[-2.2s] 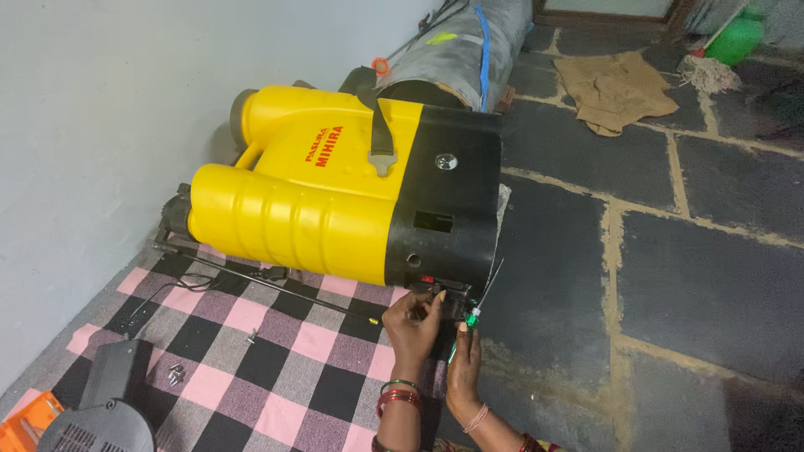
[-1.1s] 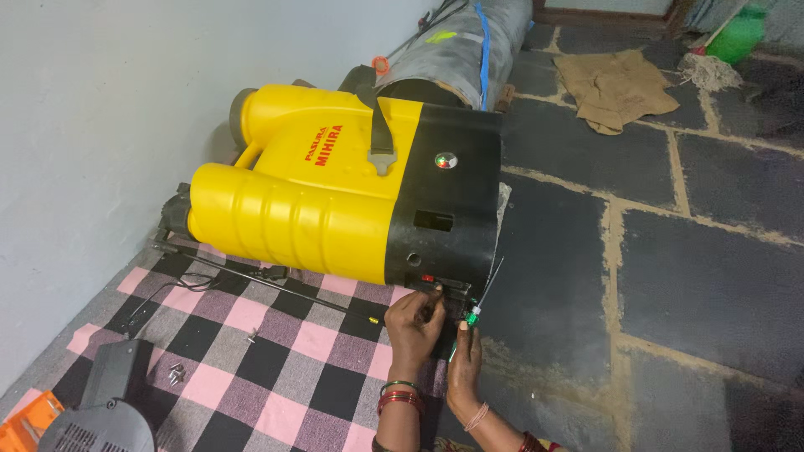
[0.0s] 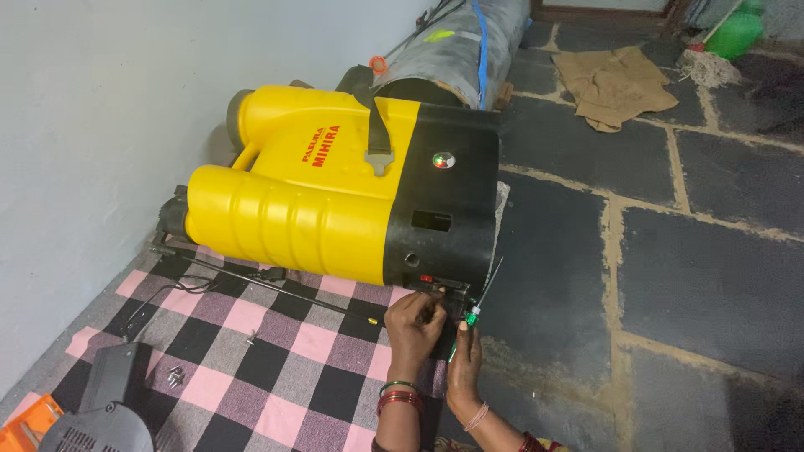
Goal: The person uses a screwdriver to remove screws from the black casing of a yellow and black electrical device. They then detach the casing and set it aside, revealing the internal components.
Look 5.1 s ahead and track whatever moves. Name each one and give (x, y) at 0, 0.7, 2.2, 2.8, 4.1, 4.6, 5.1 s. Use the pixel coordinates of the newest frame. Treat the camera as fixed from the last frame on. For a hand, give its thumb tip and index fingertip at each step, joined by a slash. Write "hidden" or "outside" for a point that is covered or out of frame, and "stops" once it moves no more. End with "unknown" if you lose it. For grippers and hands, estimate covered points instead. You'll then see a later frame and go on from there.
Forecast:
green-handled screwdriver: (474, 314) (475, 314) (475, 315) (476, 322) (345, 373) (348, 370) (348, 362)
small silver screw: (250, 340) (250, 340) (250, 340) (250, 340) hidden (291, 323) (301, 301)
left hand: (438, 303)/(436, 297) (441, 298)/(435, 291) (427, 288)/(418, 296) (324, 296)/(335, 300) (252, 339)/(245, 344) (291, 333)/(286, 329) (299, 329)/(300, 315)
right hand: (465, 326)/(456, 325) (467, 325)/(455, 324) (466, 325)/(455, 325) (463, 338)/(452, 327) (346, 388)/(354, 376) (348, 385)/(358, 375) (351, 380)/(354, 361)

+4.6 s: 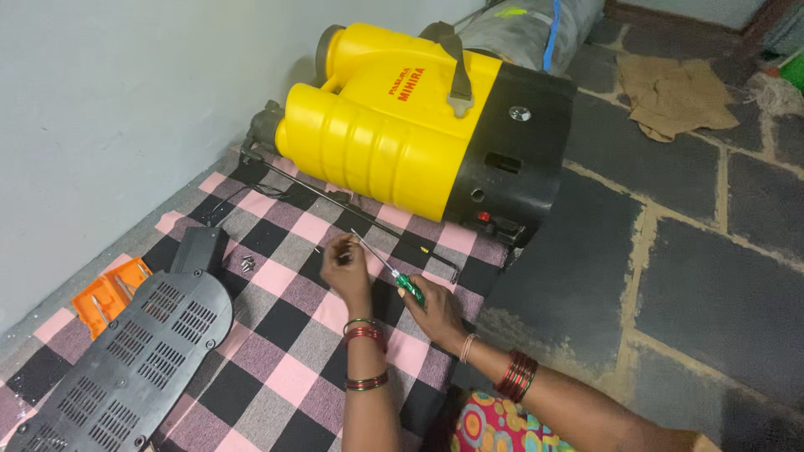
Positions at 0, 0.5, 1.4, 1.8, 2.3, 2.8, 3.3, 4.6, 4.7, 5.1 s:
green-handled screwdriver: (402, 280) (403, 273) (393, 285) (393, 286) (394, 284) (394, 285) (394, 283) (472, 315) (480, 318) (499, 315)
small silver screw: (353, 235) (365, 217) (338, 240) (336, 241) (336, 240) (337, 239) (339, 235) (467, 236) (490, 238) (522, 237)
left hand: (354, 241)/(350, 237) (362, 239)/(362, 229) (330, 240)/(339, 236) (331, 241)/(340, 236) (333, 241)/(341, 236) (334, 239)/(342, 236) (336, 235)/(346, 235) (464, 240)/(470, 239) (488, 244)/(492, 244) (522, 244)/(524, 245)
right hand: (401, 291)/(409, 287) (404, 287)/(408, 274) (394, 297)/(398, 283) (394, 297)/(398, 284) (395, 296)/(398, 283) (396, 295)/(399, 283) (395, 293)/(399, 281) (466, 323)/(461, 319) (474, 326)/(471, 325) (494, 324)/(487, 323)

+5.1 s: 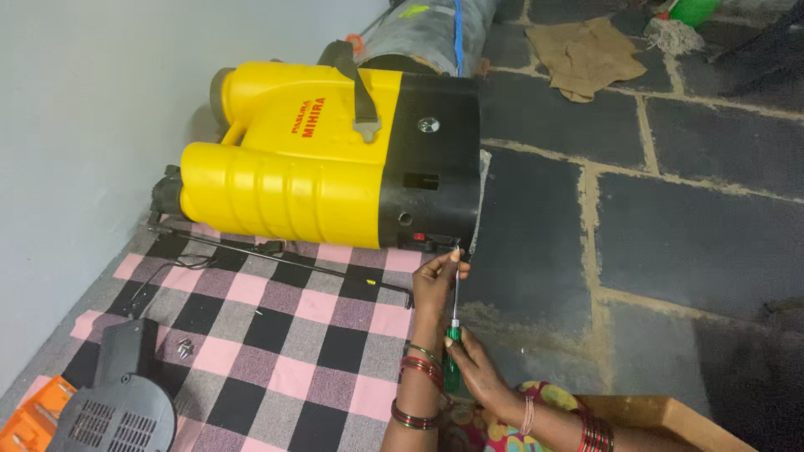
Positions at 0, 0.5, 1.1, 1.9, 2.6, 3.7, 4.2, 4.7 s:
green-handled screwdriver: (454, 330) (453, 327) (453, 326) (461, 321) (461, 314) (472, 305) stops
small silver screw: (457, 246) (455, 244) (455, 243) (457, 244) (457, 238) (466, 231) stops
left hand: (456, 255)/(460, 254) (453, 249)/(459, 252) (453, 246)/(459, 252) (425, 243)/(409, 230) (413, 225)/(422, 184) (433, 236)/(424, 213) (465, 272)/(472, 271) (469, 269)/(462, 272)
right hand: (450, 342)/(445, 341) (449, 336)/(443, 333) (449, 335)/(445, 329) (458, 329)/(444, 325) (464, 319)/(445, 315) (473, 305)/(457, 302) (482, 300)/(472, 309) (475, 313)/(468, 321)

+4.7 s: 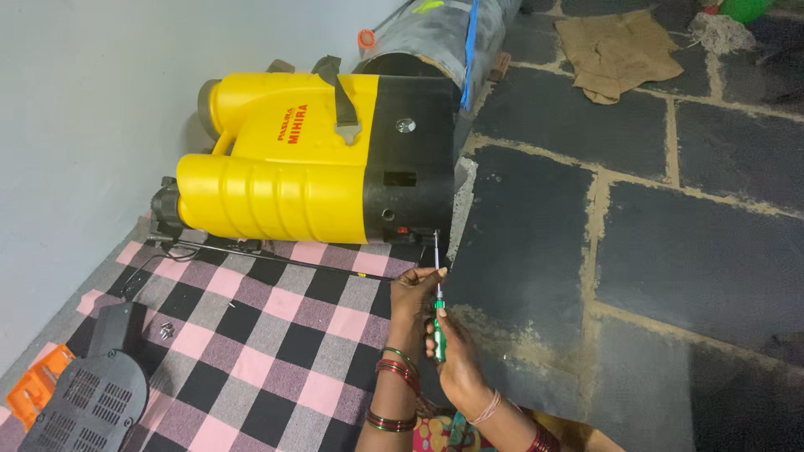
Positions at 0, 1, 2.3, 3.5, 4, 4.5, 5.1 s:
left hand: (441, 270)/(436, 272) (435, 275)/(446, 278) (441, 271)/(443, 274) (441, 275)/(451, 277) stops
right hand: (441, 313)/(435, 320) (450, 306)/(432, 312) (451, 315)/(442, 320) (455, 309)/(444, 316) (457, 306)/(445, 315) (437, 323)/(438, 331) (450, 302)/(435, 311)

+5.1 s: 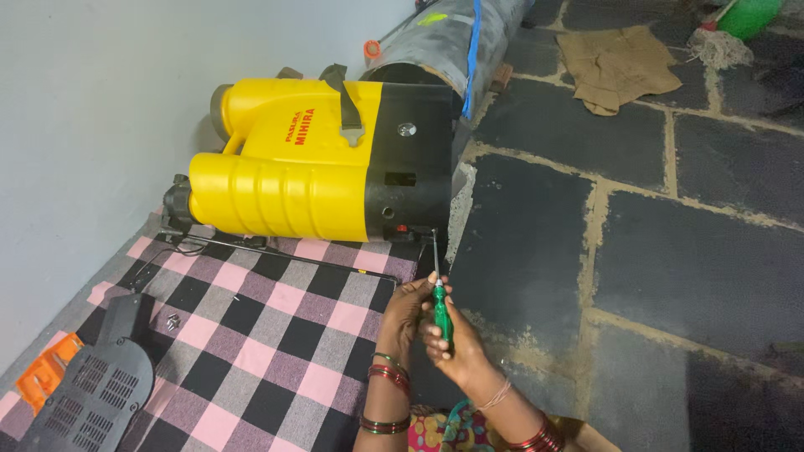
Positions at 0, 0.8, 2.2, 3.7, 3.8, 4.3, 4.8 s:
left hand: (434, 275)/(445, 279) (439, 281)/(444, 283) (442, 278)/(453, 273) (439, 284)/(445, 286) (431, 287)/(445, 287) (408, 256)/(401, 251) (408, 231)/(405, 175)
right hand: (446, 301)/(431, 310) (442, 306)/(436, 312) (455, 296)/(440, 307) (440, 317)/(429, 326) (441, 314)/(427, 323) (439, 312)/(438, 316) (440, 306)/(439, 313)

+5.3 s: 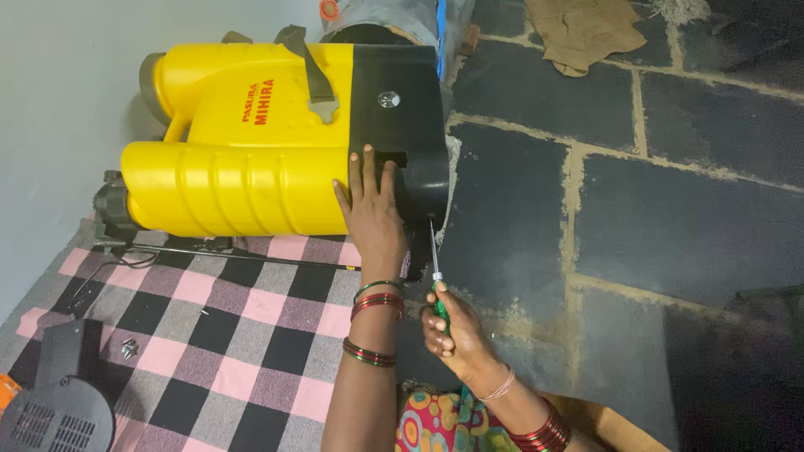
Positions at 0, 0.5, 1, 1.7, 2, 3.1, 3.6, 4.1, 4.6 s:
green-handled screwdriver: (438, 285) (438, 283) (448, 287) (444, 285) (444, 289) (445, 288) (445, 286) (443, 285) (421, 316)
left hand: (383, 206)/(389, 164) (380, 199)/(386, 165) (393, 224)/(389, 167) (392, 222)/(388, 165) (390, 223)/(388, 166) (405, 228)/(401, 166) (393, 199)/(396, 160) (392, 202)/(395, 161) (383, 240)/(380, 185)
right hand: (442, 288)/(432, 304) (449, 283)/(441, 298) (444, 302)/(447, 294) (450, 279)/(437, 296) (445, 283)/(435, 292) (441, 310)/(451, 278) (442, 302)/(446, 278) (444, 295)/(435, 296) (416, 332)/(412, 314)

